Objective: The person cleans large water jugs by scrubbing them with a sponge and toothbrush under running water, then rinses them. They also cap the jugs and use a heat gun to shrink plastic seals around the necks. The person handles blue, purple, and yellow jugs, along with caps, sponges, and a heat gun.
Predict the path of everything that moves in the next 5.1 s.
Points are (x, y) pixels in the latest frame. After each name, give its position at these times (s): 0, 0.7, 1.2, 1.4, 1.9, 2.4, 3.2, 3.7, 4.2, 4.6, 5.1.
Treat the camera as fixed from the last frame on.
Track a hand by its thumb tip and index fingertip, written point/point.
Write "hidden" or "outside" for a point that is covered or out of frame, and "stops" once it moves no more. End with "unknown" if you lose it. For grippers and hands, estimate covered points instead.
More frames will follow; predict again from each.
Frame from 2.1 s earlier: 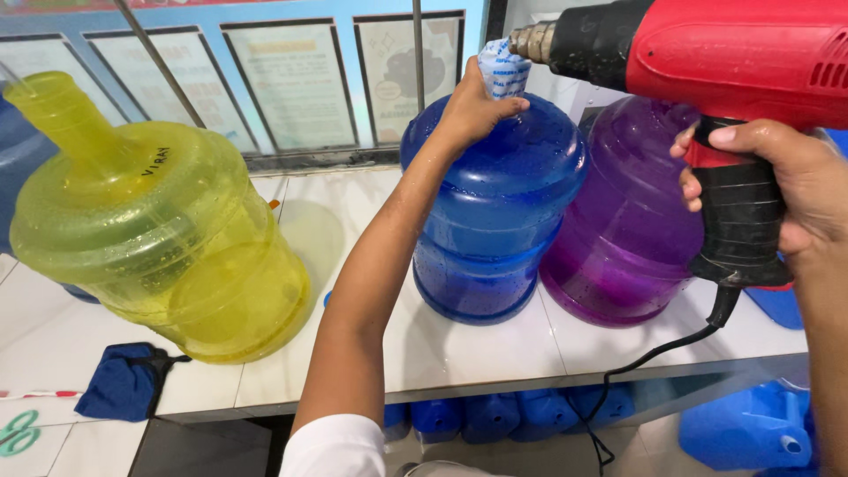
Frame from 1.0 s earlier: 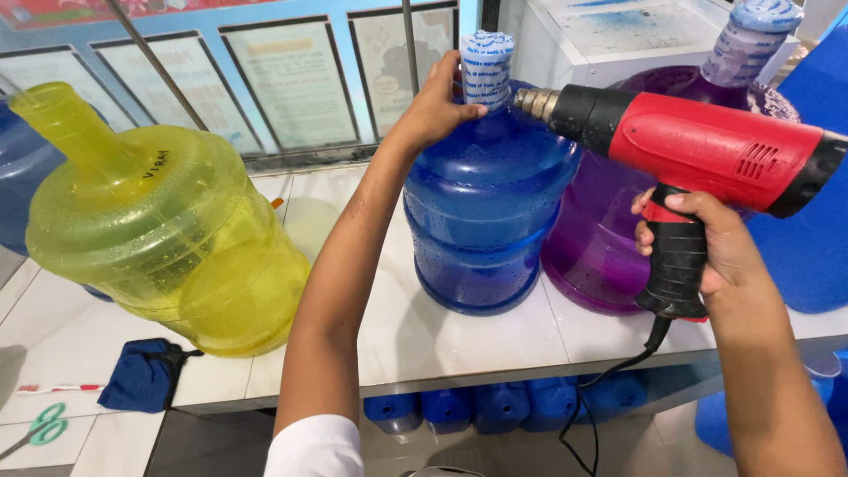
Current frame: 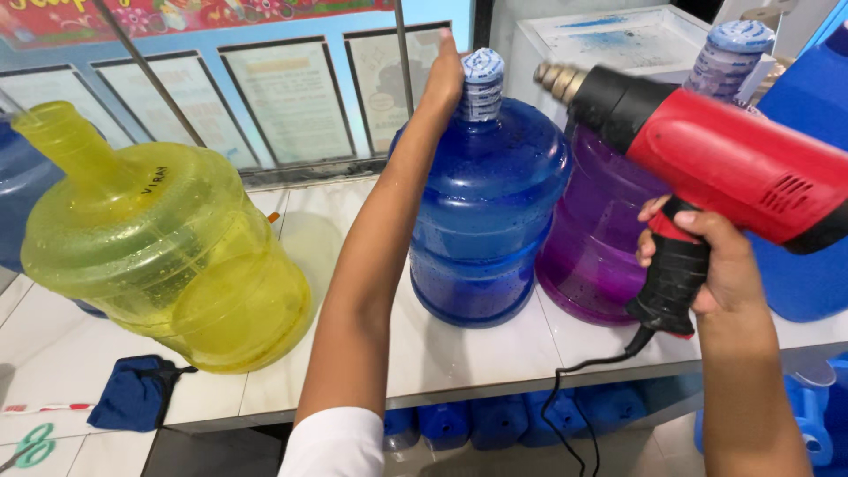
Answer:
red and black heat gun: (702, 162) (691, 156) (846, 46) (836, 9) (607, 47) (600, 55) (600, 55) (600, 55) (600, 55) hidden hidden
left hand: (440, 13)/(463, 52) (506, 38)/(493, 21) (485, 84)/(430, 22) (460, 108)/(391, 41) (497, 139)/(499, 92) (518, 177)/(537, 137) (504, 190)/(501, 152) (508, 189)/(499, 150) (512, 181)/(503, 147) (548, 212)/(566, 184) (284, 365)/(286, 346)
right hand: (682, 218)/(649, 222) (677, 208)/(648, 206) outside (828, 49)/(801, 67) (618, 76)/(628, 44) (585, 188)/(576, 172) (587, 173)/(579, 160) (578, 181)/(578, 181) (650, 136)/(641, 137) unknown

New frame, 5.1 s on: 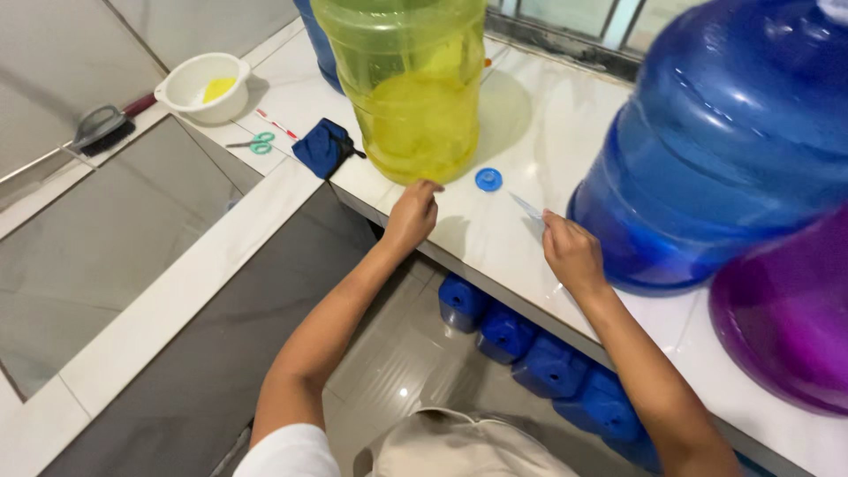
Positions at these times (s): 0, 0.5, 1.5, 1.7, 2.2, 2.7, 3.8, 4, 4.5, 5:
blue and black cloth: (323, 147) (323, 147) (221, 212) (187, 208) (168, 196) (124, 193) (189, 204) (201, 206) (415, 228) (574, 288)
flat blue and white plastic seal: (527, 208) (500, 181) hidden hidden hidden hidden hidden (507, 188) stops
left hand: (436, 202)/(446, 188) (457, 210)/(467, 196) (204, 197)/(212, 197) (171, 193)/(177, 194) (143, 164)/(141, 162) (95, 195)/(112, 185) (220, 227)/(221, 224) (206, 217)/(202, 209) (395, 222)/(390, 212) (519, 222)/(514, 182)
right hand: (549, 226)/(546, 214) (502, 200)/(503, 188) (208, 207)/(210, 194) (226, 193)/(221, 184) (288, 204)/(284, 192) (131, 193)/(129, 171) (156, 194)/(175, 202) (188, 167)/(201, 170) (458, 220)/(468, 235) (592, 257)/(607, 251)

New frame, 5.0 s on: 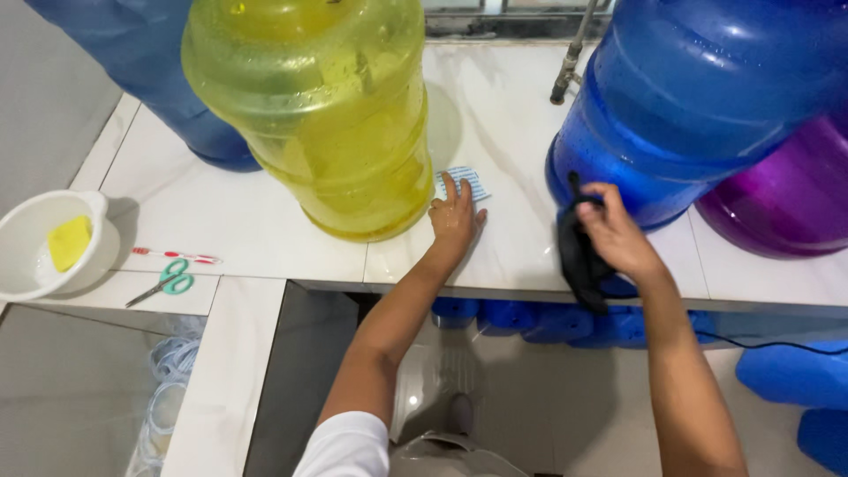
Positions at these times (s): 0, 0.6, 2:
blue and black cloth: (583, 252) (521, 162) (442, 241)
flat blue and white plastic seal: (461, 186) (475, 222) (482, 226)
left hand: (486, 212)/(462, 176) (461, 240)/(460, 224) (484, 247)/(478, 221)
right hand: (586, 216)/(592, 203) (497, 158)/(514, 133) (407, 247)/(419, 221)

